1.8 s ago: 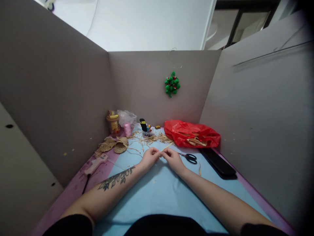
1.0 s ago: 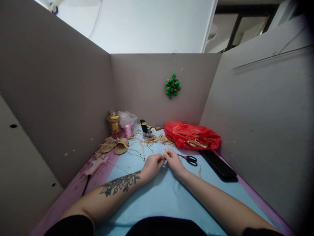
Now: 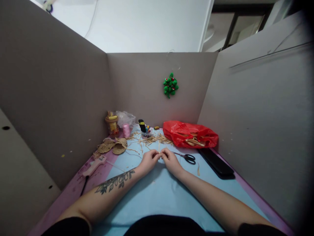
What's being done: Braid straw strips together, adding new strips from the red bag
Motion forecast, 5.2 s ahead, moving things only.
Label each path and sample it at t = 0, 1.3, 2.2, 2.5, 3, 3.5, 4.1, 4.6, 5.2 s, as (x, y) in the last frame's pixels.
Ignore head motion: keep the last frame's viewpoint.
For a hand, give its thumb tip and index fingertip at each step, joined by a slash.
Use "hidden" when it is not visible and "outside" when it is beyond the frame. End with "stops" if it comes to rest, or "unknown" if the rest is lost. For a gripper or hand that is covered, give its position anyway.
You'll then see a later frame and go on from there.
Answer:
left hand: (161, 155)/(159, 158) (162, 159)/(161, 163) (158, 152)/(156, 156) (159, 151)/(157, 155) (159, 151)/(158, 156) (158, 153)/(158, 157) (161, 157)/(161, 160) (157, 153)/(159, 152) (161, 155)/(159, 158)
right hand: (162, 154)/(161, 156) (162, 152)/(161, 153) (158, 158)/(160, 161) (156, 161)/(157, 164) (159, 154)/(159, 153) (160, 154)/(161, 157) stops

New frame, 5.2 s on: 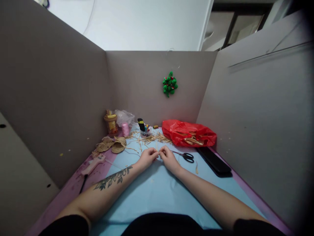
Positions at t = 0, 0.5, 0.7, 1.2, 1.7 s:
left hand: (160, 154)/(158, 156) (156, 151)/(155, 154) stops
right hand: (160, 152)/(161, 153) (163, 149)/(164, 149) (167, 146)/(167, 148) (194, 136)/(194, 136) (196, 129)/(197, 130)

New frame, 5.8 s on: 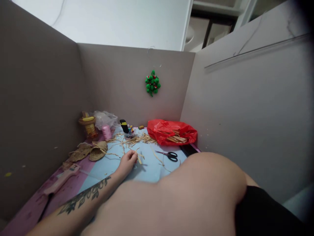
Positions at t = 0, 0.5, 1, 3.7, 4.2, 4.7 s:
wide straw strip: hidden hidden hidden hidden (162, 112) (177, 121)

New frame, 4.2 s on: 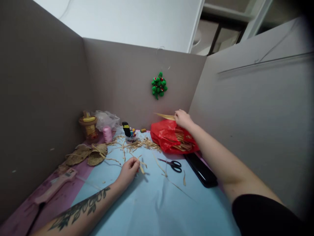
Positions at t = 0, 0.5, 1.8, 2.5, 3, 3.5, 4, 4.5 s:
thin straw braid: (142, 167) (142, 168) (141, 165) (140, 166) (140, 166) (98, 135) (137, 161) (140, 167)
wide straw strip: (167, 117) (182, 128) (142, 160) (142, 161) (143, 159) (96, 123) (139, 155) (146, 150)
narrow torn straw strip: hidden hidden hidden hidden hidden (159, 154) (148, 189) (144, 191)
left hand: (140, 162)/(138, 168) (141, 162)/(139, 167) (142, 164)/(141, 166) (142, 164)/(140, 166) (142, 164)/(141, 168) (98, 128)/(97, 130) (138, 159)/(138, 162) (140, 162)/(140, 164)
right hand: (176, 116)/(175, 117) (186, 132)/(187, 134) (146, 166)/(149, 163) (145, 168)/(149, 163) (147, 166)/(151, 161) (159, 158)/(161, 155) (148, 175)/(148, 172) (147, 167)/(150, 169)

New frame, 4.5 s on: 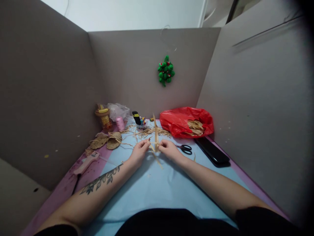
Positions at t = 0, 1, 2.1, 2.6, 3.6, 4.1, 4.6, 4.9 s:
thin straw braid: (152, 148) (153, 148) (137, 131) (145, 136) (154, 149) (153, 148) (129, 122) (153, 145)
wide straw strip: (156, 134) (154, 138) (141, 128) (142, 126) (152, 139) (155, 145) (124, 113) (152, 142)
left hand: (151, 143)/(151, 145) (154, 146)/(153, 149) (137, 128)/(136, 130) (143, 134)/(142, 137) (154, 147)/(153, 150) (154, 145)/(152, 148) (127, 122)/(129, 126) (153, 145)/(152, 149)
right hand: (158, 148)/(161, 150) (157, 149)/(159, 149) (162, 146)/(163, 148) (159, 153)/(159, 151) (155, 148)/(159, 150) (158, 149)/(159, 150) (161, 149)/(162, 151) (161, 144)/(157, 143)

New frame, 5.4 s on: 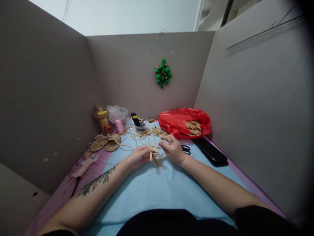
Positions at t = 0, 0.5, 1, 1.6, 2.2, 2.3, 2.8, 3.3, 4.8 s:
wide straw strip: (165, 140) (163, 147) (156, 154) (156, 149) (155, 153) (155, 156) (158, 170) (156, 168) (156, 168)
right hand: (162, 146)/(158, 146) (157, 153)/(154, 152) (157, 152)/(157, 152) (157, 149)/(157, 146) (153, 150)/(156, 151) (153, 150)/(156, 152) (153, 148)/(155, 151) (153, 148)/(154, 151) (156, 148)/(156, 149)

